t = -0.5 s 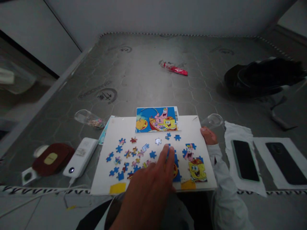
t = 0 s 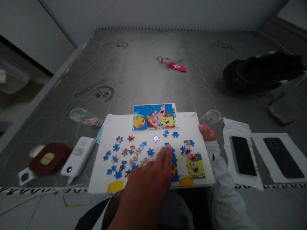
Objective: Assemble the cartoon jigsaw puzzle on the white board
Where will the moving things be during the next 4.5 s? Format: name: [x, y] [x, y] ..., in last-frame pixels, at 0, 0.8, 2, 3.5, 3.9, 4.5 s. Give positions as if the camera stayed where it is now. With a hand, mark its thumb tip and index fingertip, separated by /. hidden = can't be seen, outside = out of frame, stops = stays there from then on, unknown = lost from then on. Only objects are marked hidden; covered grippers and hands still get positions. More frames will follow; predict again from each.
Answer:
white puzzle board: [152, 150] [153, 150] [155, 148] [166, 152] [165, 151] [158, 150]
left hand: [157, 174]/[169, 149] [153, 178]/[167, 152] [149, 181]/[152, 180] [157, 180]/[161, 178] [155, 182]/[162, 177] [150, 179]/[161, 167]

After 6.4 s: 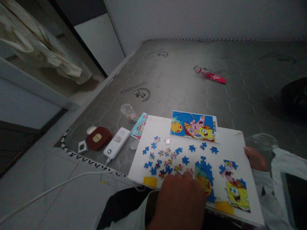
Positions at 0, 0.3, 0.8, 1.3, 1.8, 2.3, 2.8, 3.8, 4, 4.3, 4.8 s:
white puzzle board: [194, 164] [194, 164] [195, 165] [187, 157] [184, 156] [185, 156] [186, 157] [189, 160] stops
left hand: [194, 190]/[194, 197] [190, 187]/[192, 188] [186, 184]/[190, 180] [185, 183]/[193, 181] [183, 186]/[191, 180] [184, 185]/[191, 183] [188, 186]/[194, 182] [191, 190]/[195, 185] [191, 191]/[195, 186] [188, 190]/[194, 184] [188, 190]/[195, 185]

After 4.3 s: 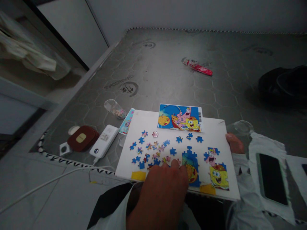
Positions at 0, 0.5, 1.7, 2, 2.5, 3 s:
white puzzle board: [179, 152] [177, 152] [174, 150] stops
left hand: [174, 179]/[181, 173] [174, 179]/[181, 174] [175, 182]/[181, 181] [177, 182]/[183, 179] [178, 178]/[185, 174] [175, 178]/[185, 176]

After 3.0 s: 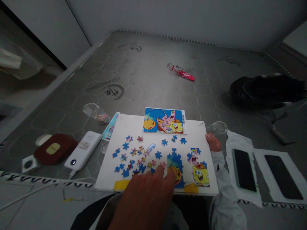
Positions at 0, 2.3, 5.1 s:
white puzzle board: [160, 153] hidden [167, 156]
left hand: [160, 183]/[170, 179] [169, 181]/[169, 183] [162, 182]/[166, 181]

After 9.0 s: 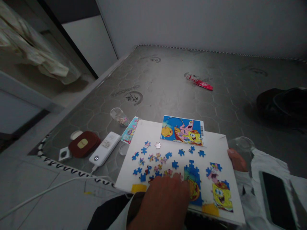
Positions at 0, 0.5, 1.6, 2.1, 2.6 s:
left hand: [177, 194]/[184, 192] [180, 199]/[185, 198] [184, 201]/[188, 189] [184, 202]/[187, 189] [182, 198]/[185, 186]

